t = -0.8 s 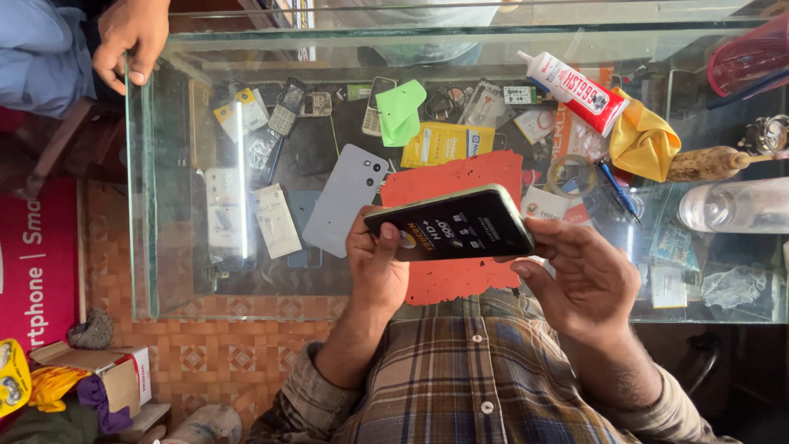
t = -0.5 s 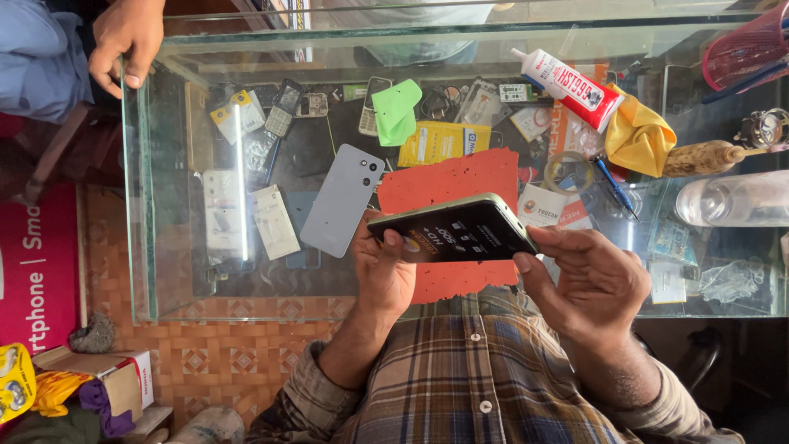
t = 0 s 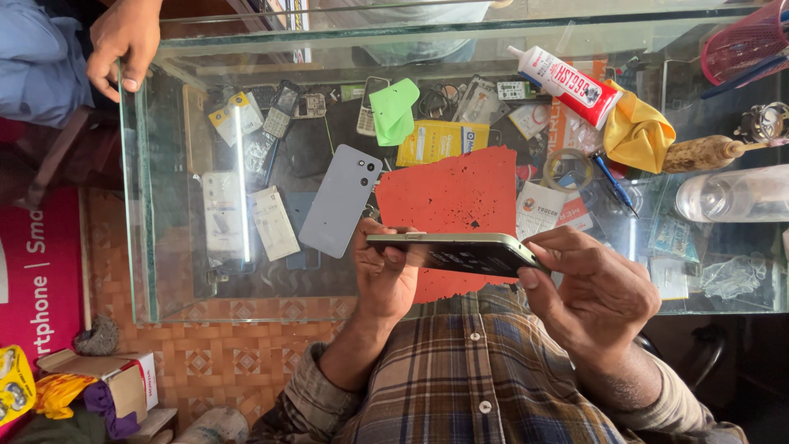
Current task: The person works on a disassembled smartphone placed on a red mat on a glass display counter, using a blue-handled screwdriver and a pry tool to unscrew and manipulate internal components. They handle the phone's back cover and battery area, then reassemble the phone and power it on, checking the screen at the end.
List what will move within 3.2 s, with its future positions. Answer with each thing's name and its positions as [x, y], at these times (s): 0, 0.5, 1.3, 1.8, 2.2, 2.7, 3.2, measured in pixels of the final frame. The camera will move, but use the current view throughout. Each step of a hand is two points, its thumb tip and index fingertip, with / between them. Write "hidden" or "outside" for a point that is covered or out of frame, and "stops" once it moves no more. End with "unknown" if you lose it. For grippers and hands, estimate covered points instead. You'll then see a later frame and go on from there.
smartphone with printed black screen: [456, 253] [434, 272] [448, 247] [447, 236] [450, 244] [458, 221] [477, 217]
left hand: [393, 254]/[387, 233] [399, 247]/[397, 235] [394, 206]/[408, 196] [419, 209]/[409, 192] [428, 210]/[419, 198] [427, 202]/[420, 196] [439, 242]/[396, 222]
right hand: [524, 267]/[539, 251] [490, 309]/[480, 256] [492, 290]/[503, 209] [493, 273]/[501, 210] [487, 280]/[480, 225] [495, 239]/[494, 198] [509, 245]/[503, 182]

